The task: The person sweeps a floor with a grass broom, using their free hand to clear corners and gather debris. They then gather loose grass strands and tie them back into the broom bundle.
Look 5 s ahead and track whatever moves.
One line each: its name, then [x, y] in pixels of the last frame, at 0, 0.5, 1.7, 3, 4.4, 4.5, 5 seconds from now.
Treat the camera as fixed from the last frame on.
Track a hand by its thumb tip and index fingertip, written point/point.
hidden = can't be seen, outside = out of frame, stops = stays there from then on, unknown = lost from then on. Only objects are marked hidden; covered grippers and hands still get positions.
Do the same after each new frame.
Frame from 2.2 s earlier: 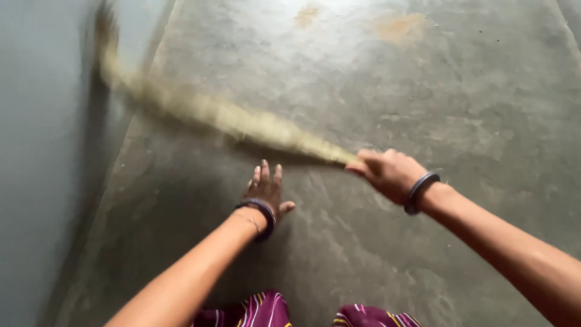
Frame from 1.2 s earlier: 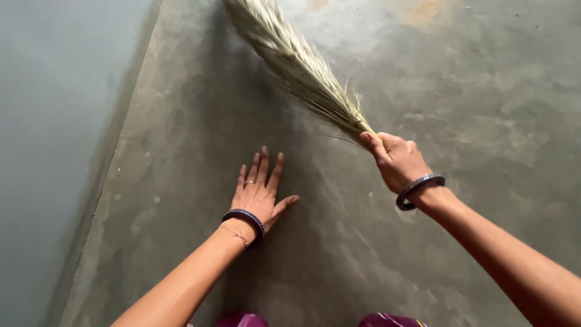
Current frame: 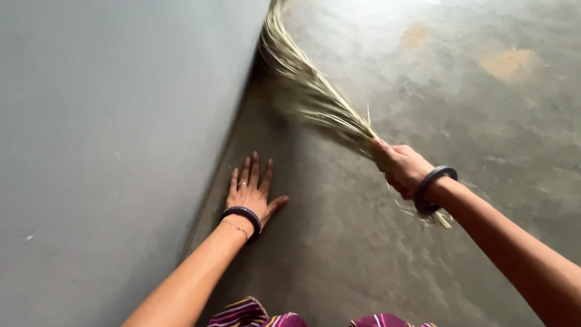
dried grass broom: [325, 104] [317, 132] [325, 119] [344, 108] [382, 100] [406, 91] [444, 131]
left hand: [287, 197]/[271, 159] [288, 191]/[268, 157] [285, 187]/[270, 154] [278, 188]/[264, 156] [286, 181]/[272, 150] [294, 174]/[279, 146] [369, 175]/[354, 165]
right hand: [378, 135]/[390, 165] [384, 165]/[385, 189] [377, 171]/[384, 196] [377, 166]/[386, 188] [410, 145]/[408, 174] [421, 141]/[412, 170] [392, 238]/[390, 225]

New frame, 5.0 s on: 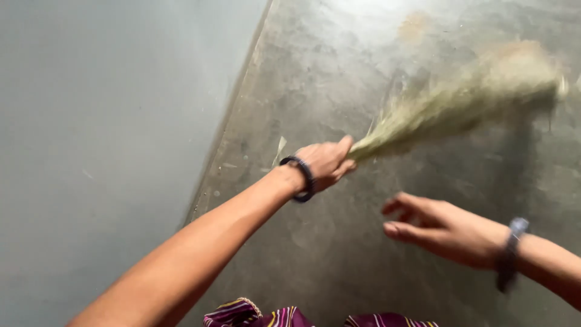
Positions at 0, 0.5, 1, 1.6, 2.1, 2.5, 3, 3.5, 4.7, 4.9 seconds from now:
dried grass broom: [431, 111] [391, 168] [399, 104] [362, 95] [344, 97] [386, 85] [361, 128] [397, 91] [403, 85] [391, 80]
left hand: [359, 165]/[342, 155] [310, 173]/[292, 173] [325, 156]/[312, 165] [316, 133]/[299, 142] [319, 168]/[309, 179] [344, 191]/[332, 169] [339, 206]/[337, 173] [337, 208]/[337, 169] [324, 213]/[323, 173] [320, 215]/[318, 176]
right hand: [388, 229]/[385, 215] [328, 245]/[343, 237] [327, 179]/[334, 174] [320, 179]/[323, 168] [323, 156]/[326, 183] [419, 147]/[422, 142] [449, 146]/[464, 135] [458, 131]/[482, 133] [455, 121]/[471, 129] [436, 99]/[445, 113]

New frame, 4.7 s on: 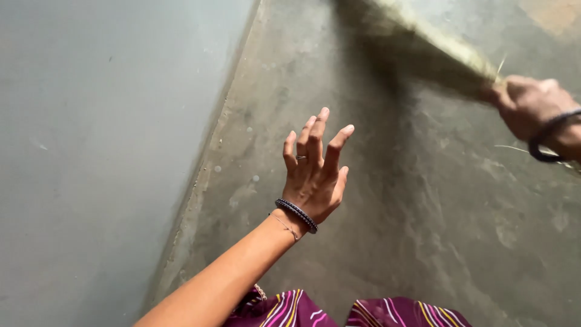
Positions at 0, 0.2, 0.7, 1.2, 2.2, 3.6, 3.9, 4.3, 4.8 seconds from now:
dried grass broom: [436, 56] [425, 48] [393, 28] [391, 28] [408, 34] hidden [416, 115] [486, 13] [368, 148]
left hand: [343, 171]/[347, 126] [339, 173]/[343, 129] [334, 173]/[335, 129] [332, 180]/[333, 136] [330, 189]/[307, 151] [345, 123]/[323, 75] [365, 113]/[346, 60] [331, 125]/[341, 90] [377, 188]/[372, 174]
right hand: [487, 96]/[503, 106] [470, 68]/[477, 86] [433, 32]/[439, 64] [409, 15]/[409, 52] [422, 31]/[417, 66] unknown

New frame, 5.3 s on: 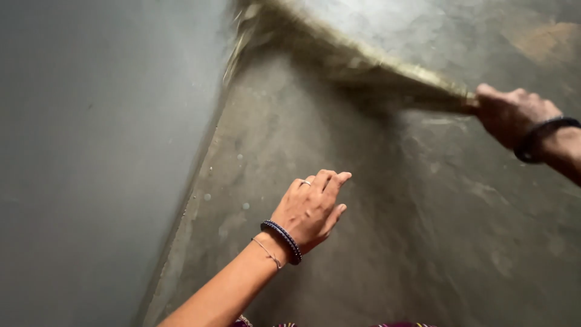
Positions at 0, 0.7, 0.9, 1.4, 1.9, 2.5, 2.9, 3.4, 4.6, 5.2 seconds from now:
dried grass broom: [386, 77] [375, 92] [396, 60] [371, 50] [494, 80] [415, 98] outside [502, 80] [551, 68] outside
left hand: [340, 208]/[344, 174] [341, 210]/[347, 173] [343, 203]/[341, 163] [379, 147]/[367, 125] [368, 151]/[373, 139] [349, 120]/[335, 127] [475, 150]/[470, 146] [426, 106]/[410, 110] [489, 84]/[461, 96] outside
right hand: [470, 108]/[487, 106] [450, 126]/[462, 125] [429, 84]/[439, 103] [374, 106]/[361, 122] [383, 191]/[394, 189] [393, 182]/[407, 197] [459, 206]/[472, 225] [516, 191]/[526, 213] outside outside

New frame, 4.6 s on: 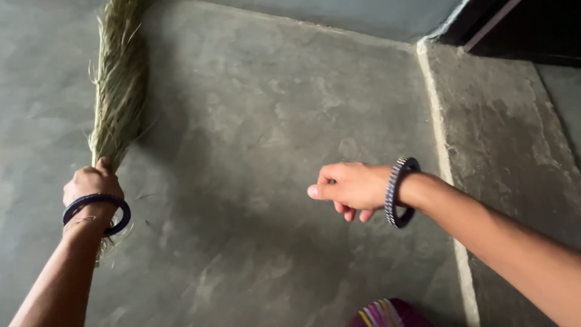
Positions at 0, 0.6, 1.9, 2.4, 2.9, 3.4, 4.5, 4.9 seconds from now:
dried grass broom: [116, 95] [400, 143] [311, 73] [129, 76] [407, 121] [162, 51] [418, 130] [278, 117]
left hand: [102, 157]/[103, 183] [321, 175]/[313, 171] [290, 120]/[274, 134] [133, 120]/[147, 139] [339, 163]/[333, 179] [159, 81]/[162, 90] [324, 203]/[316, 177] [275, 190]/[244, 153]
right hand: [311, 189]/[329, 198] [290, 235]/[320, 248] [351, 273]/[367, 276] [345, 275]/[364, 278] [322, 297]/[342, 293] [345, 290]/[362, 294] [400, 184]/[405, 185] [326, 179]/[339, 187]

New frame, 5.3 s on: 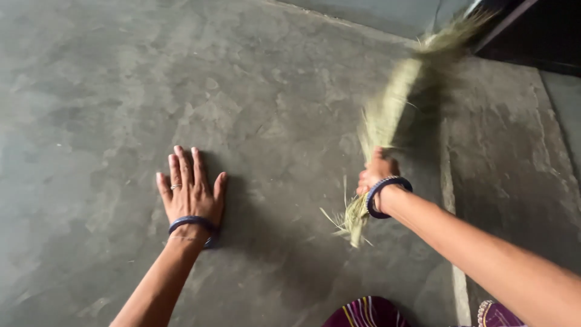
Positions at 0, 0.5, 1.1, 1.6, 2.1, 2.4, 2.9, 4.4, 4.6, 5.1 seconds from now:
dried grass broom: [390, 104] [314, 94] [300, 94] [355, 110] [398, 103] [307, 108] [188, 232] [374, 112] [294, 101] [265, 68]
left hand: [223, 175]/[193, 148] [213, 172]/[174, 148] [211, 172]/[172, 150] [205, 171]/[167, 149] [207, 172]/[170, 151] [208, 171]/[168, 151] [266, 213]/[267, 180] [245, 193]/[231, 161] [239, 190]/[224, 160] [191, 205]/[169, 172]
right hand: [382, 144]/[368, 166] [340, 155]/[346, 160] [343, 145]/[348, 157] [368, 152]/[363, 169] [382, 147]/[373, 162] [330, 152]/[329, 167] [286, 182]/[284, 167] [361, 155]/[358, 177] [302, 153]/[306, 171] [277, 123]/[272, 130]

